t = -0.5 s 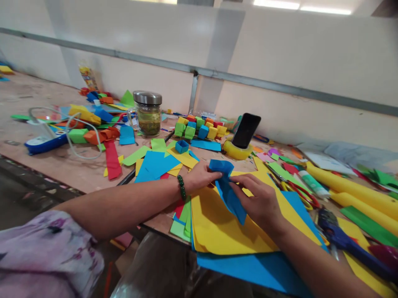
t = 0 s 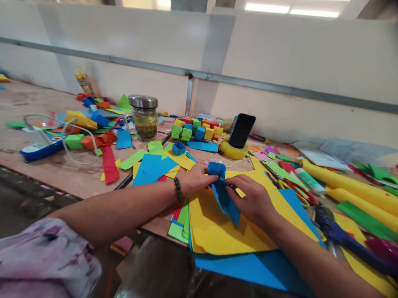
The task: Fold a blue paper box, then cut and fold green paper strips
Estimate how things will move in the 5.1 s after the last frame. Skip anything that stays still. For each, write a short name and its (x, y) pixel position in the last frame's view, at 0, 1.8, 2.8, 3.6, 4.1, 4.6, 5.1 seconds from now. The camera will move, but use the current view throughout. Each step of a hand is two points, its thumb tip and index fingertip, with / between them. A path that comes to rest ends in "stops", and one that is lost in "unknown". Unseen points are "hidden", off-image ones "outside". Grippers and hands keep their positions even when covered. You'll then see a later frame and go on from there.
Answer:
creased blue origami paper: (224, 192) (223, 197) (224, 204) (216, 200) (216, 202) (218, 196) (221, 201)
right hand: (228, 185)/(224, 183) (236, 183)/(234, 182) (228, 190)/(220, 189) (224, 185)/(223, 186) (225, 182)/(219, 190) (233, 180)/(226, 179) (239, 185)/(232, 181)

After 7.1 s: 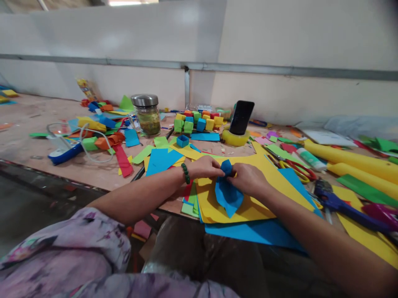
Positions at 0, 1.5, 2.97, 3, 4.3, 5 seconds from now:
left hand: (223, 174)/(218, 178) (222, 175)/(219, 178) (219, 176)/(219, 179) (219, 176)/(219, 179) (222, 178)/(225, 179) (226, 162)/(231, 165)
right hand: (229, 177)/(231, 178) (227, 175)/(227, 176) (230, 174)/(231, 177) (230, 175)/(231, 177) (227, 176)/(230, 178) (232, 168)/(233, 172)

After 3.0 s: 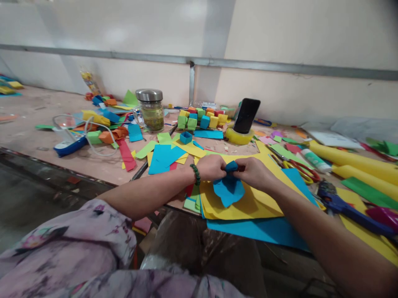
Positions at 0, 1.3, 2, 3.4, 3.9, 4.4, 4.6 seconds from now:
creased blue origami paper: (229, 185) (230, 191) (227, 185) (232, 176) (237, 170) (237, 170) (235, 176)
left hand: (221, 174)/(222, 176) (224, 176)/(228, 177) (230, 160)/(234, 163) (247, 184)/(244, 150) (242, 183)/(249, 154) (242, 182)/(240, 150) (239, 181)/(238, 151)
right hand: (233, 173)/(234, 175) (231, 174)/(233, 176) (236, 166)/(236, 170) (246, 163)/(240, 163) (244, 163)/(238, 161) stops

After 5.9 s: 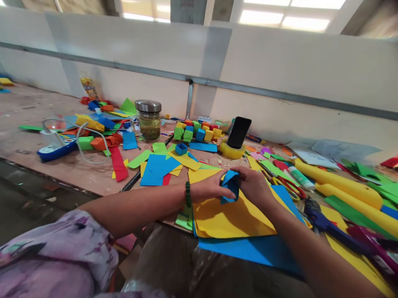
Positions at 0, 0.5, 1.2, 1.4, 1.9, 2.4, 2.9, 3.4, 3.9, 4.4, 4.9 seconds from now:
creased blue origami paper: (231, 185) (248, 172) (236, 163) (235, 164) (229, 179) (230, 184) (230, 187) (228, 185) (231, 188) (229, 191) (228, 191)
left hand: (237, 198)/(238, 173) (227, 171)/(226, 163) (234, 181)/(233, 170) (230, 177)/(232, 174) (215, 183)/(222, 186) (219, 183)/(225, 184) (220, 182)/(226, 184) (221, 177)/(226, 183) (224, 180)/(228, 184) (221, 185)/(227, 187) (219, 185)/(224, 183)
right hand: (238, 178)/(227, 170) (237, 170)/(235, 170) (225, 172)/(226, 186) (229, 167)/(227, 192) (240, 167)/(242, 166) (231, 180)/(228, 174) (231, 180)/(228, 182) (233, 181)/(231, 182) (239, 184)/(233, 188) (238, 188)/(226, 189) (230, 180)/(228, 179)

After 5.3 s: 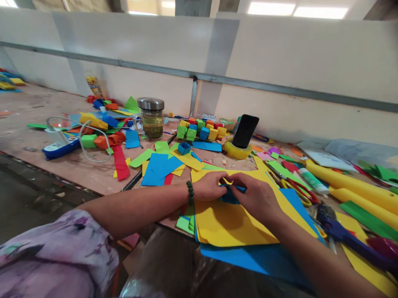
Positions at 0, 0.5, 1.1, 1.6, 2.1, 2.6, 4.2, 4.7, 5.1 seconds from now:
creased blue origami paper: (231, 195) (233, 191) (232, 194) (235, 192) (234, 188) (243, 185) (242, 177) (242, 178) (244, 180)
left hand: (222, 189)/(232, 184) (221, 189)/(232, 186) (228, 190)/(230, 191) (227, 192)/(231, 194) (231, 192)/(231, 192) (237, 188)/(246, 169) (232, 180)/(238, 166) (226, 180)/(232, 176) (228, 183)/(227, 179)
right hand: (232, 185)/(228, 180) (231, 191)/(222, 177) (231, 185)/(230, 173) (233, 181)/(232, 173) (232, 187)/(232, 173) (250, 185)/(249, 183) (249, 176)/(248, 165) (254, 175)/(262, 158) (258, 181)/(275, 182)

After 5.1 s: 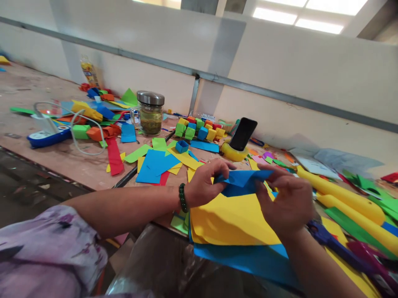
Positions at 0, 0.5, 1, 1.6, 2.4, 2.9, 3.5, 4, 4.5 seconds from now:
creased blue origami paper: (241, 182) (244, 186) (240, 188) (237, 188) (242, 187) (241, 187) (245, 189) stops
left hand: (225, 184)/(225, 180) (227, 183)/(227, 181) (226, 184)/(229, 183) (227, 186)/(230, 179) (234, 186)/(234, 182) (232, 191)/(233, 183) (234, 197)/(247, 169) (242, 199)/(251, 175) (242, 195)/(248, 177)
right hand: (255, 184)/(272, 186) (237, 191)/(248, 193) (236, 191)/(243, 194) (235, 187)/(241, 195) (239, 183)/(243, 190) (239, 183)/(241, 192) (243, 188)/(247, 198) (247, 183)/(246, 192) (240, 184)/(249, 195)

